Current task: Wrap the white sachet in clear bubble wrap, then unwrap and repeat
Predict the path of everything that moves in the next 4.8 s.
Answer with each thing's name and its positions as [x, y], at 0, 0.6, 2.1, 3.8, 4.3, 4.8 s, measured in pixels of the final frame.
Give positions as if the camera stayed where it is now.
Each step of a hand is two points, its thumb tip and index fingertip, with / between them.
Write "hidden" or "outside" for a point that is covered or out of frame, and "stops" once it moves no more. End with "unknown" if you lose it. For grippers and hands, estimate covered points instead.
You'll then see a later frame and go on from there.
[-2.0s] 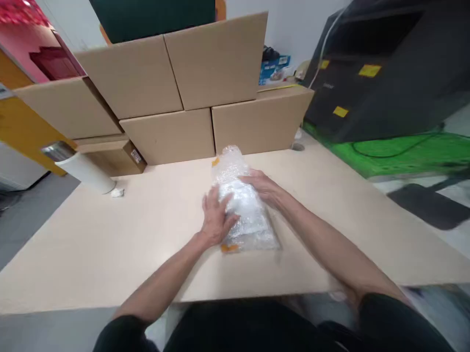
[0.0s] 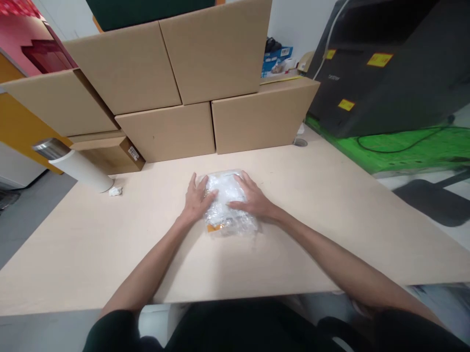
white sachet with yellow dots: [226, 197] [228, 198] [228, 197] hidden [190, 208] [195, 207]
clear bubble wrap sheet: [229, 202] [229, 204] [229, 202] [211, 204] [214, 207] [225, 201]
left hand: [218, 193]/[208, 178] [221, 224]/[214, 184] [213, 216]/[214, 186] unknown
right hand: [227, 205]/[234, 177] [238, 216]/[239, 183] [247, 222]/[244, 189] [259, 191]/[249, 187] [229, 210]/[233, 193] [246, 205]/[247, 195]

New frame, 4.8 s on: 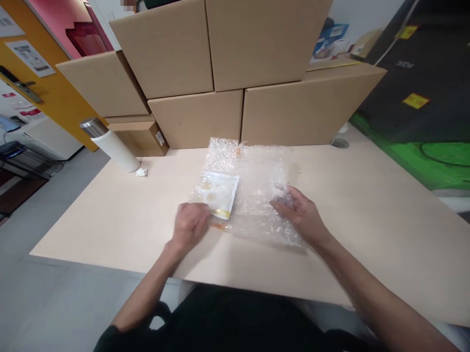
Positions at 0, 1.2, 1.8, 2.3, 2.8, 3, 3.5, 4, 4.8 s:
white sachet with yellow dots: [217, 196] [208, 205] [200, 205] [198, 204] [238, 200] [236, 199] [244, 195] [275, 184] [278, 218]
clear bubble wrap sheet: [248, 194] [257, 197] [257, 196] [252, 194] [259, 188] [262, 186] [271, 184] [281, 175] [292, 228]
left hand: [206, 212]/[209, 211] [188, 210]/[185, 216] [178, 211]/[177, 218] [185, 207]/[183, 206] [250, 214]/[248, 205] [252, 217]/[248, 204] [236, 196]/[229, 181] [307, 210]/[301, 191] [251, 194]/[263, 181]
right hand: [272, 201]/[273, 191] [305, 209]/[308, 199] [224, 219]/[216, 207] [201, 219]/[199, 211] [254, 203]/[250, 203] [257, 200]/[253, 200] [256, 196]/[250, 203] [312, 185]/[308, 180] [300, 188]/[299, 187]

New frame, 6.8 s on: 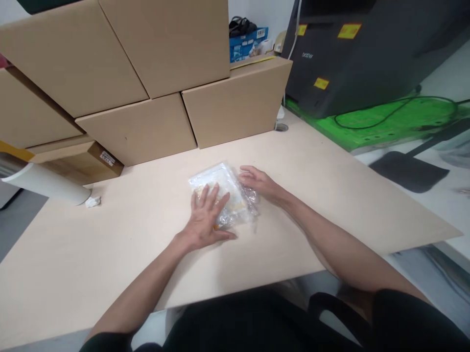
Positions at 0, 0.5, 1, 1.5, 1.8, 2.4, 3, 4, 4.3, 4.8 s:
white sachet with yellow dots: [218, 193] [178, 181] [187, 199] [197, 213] [200, 212] [165, 211] [170, 224] [183, 202] [199, 203] [192, 208]
clear bubble wrap sheet: [226, 196] [205, 181] [216, 195] [221, 203] [222, 202] [215, 202] [205, 202] [202, 198] [214, 192] [212, 194]
left hand: [232, 232]/[227, 194] [156, 186]/[161, 180] [160, 219]/[155, 213] unknown
right hand: [239, 179]/[238, 167] [253, 164]/[256, 157] [266, 160]/[267, 157] [272, 163]/[271, 160] [273, 165]/[272, 162] unknown

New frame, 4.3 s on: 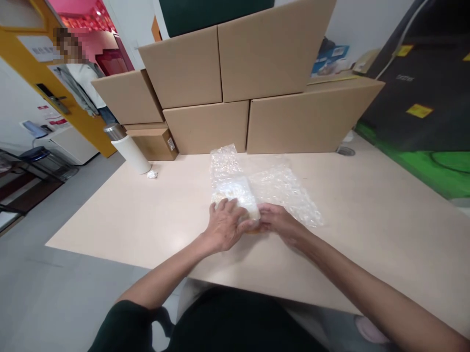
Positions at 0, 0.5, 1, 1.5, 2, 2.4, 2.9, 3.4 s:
white sachet with yellow dots: [235, 198] [229, 201] [277, 190] [277, 195] [287, 227] [253, 197] [253, 198] [256, 202]
clear bubble wrap sheet: [261, 191] [256, 192] [283, 184] [284, 187] [307, 238] [259, 202] [257, 205] [258, 206]
left hand: [253, 220]/[248, 216] [221, 197]/[211, 189] [303, 208]/[301, 193] [309, 217]/[301, 197] [266, 216]/[270, 176] [239, 178]/[230, 173] [254, 222]/[250, 184] [250, 219]/[248, 181]
right hand: [254, 214]/[252, 211] [241, 203]/[247, 214] [298, 209]/[292, 212] [287, 177]/[293, 179] [314, 192]/[305, 189] [265, 173]/[269, 169] [261, 214]/[262, 178] [264, 219]/[262, 178]

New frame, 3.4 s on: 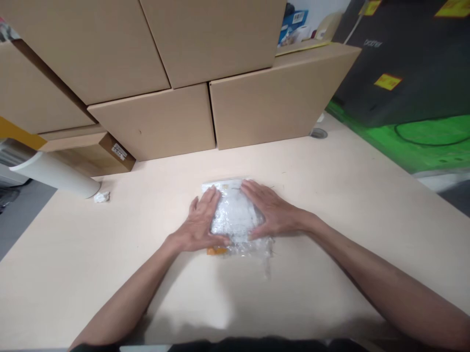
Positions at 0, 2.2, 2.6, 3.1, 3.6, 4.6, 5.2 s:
white sachet with yellow dots: [235, 210] [181, 223] [194, 229] [201, 239] [207, 238] [149, 245] [145, 257]
clear bubble wrap sheet: [238, 219] [221, 222] [230, 223] [224, 224] [223, 223] [208, 225] [206, 243]
left hand: [230, 241]/[222, 192] [153, 241]/[130, 226] [144, 251]/[147, 244] [150, 254]/[155, 246] [189, 254]/[177, 230] [128, 259]/[124, 264] [114, 262]/[140, 241]
right hand: [246, 238]/[237, 184] [290, 176]/[292, 167] [292, 179]/[290, 172] [300, 174]/[291, 165] [285, 186]/[286, 182] [192, 237]/[186, 225] [150, 250]/[147, 260]

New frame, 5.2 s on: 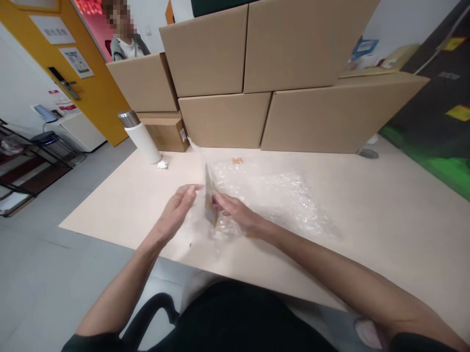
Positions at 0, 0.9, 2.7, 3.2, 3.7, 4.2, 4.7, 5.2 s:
white sachet with yellow dots: [210, 196] [237, 201] [280, 237] [287, 197] [284, 188] [277, 185] [268, 185] [265, 189]
clear bubble wrap sheet: [253, 200] [261, 195] [260, 230] [276, 203] [282, 196] [276, 194] [269, 191] [266, 195]
left hand: [195, 189]/[202, 190] [212, 188]/[205, 180] [245, 200]/[262, 190] unknown
right hand: [214, 193]/[204, 203] [242, 199]/[243, 210] [325, 247]/[310, 250] [314, 177]/[309, 170] [311, 172]/[307, 170] [289, 169]/[292, 173] [280, 173]/[291, 163] [279, 213]/[281, 175]

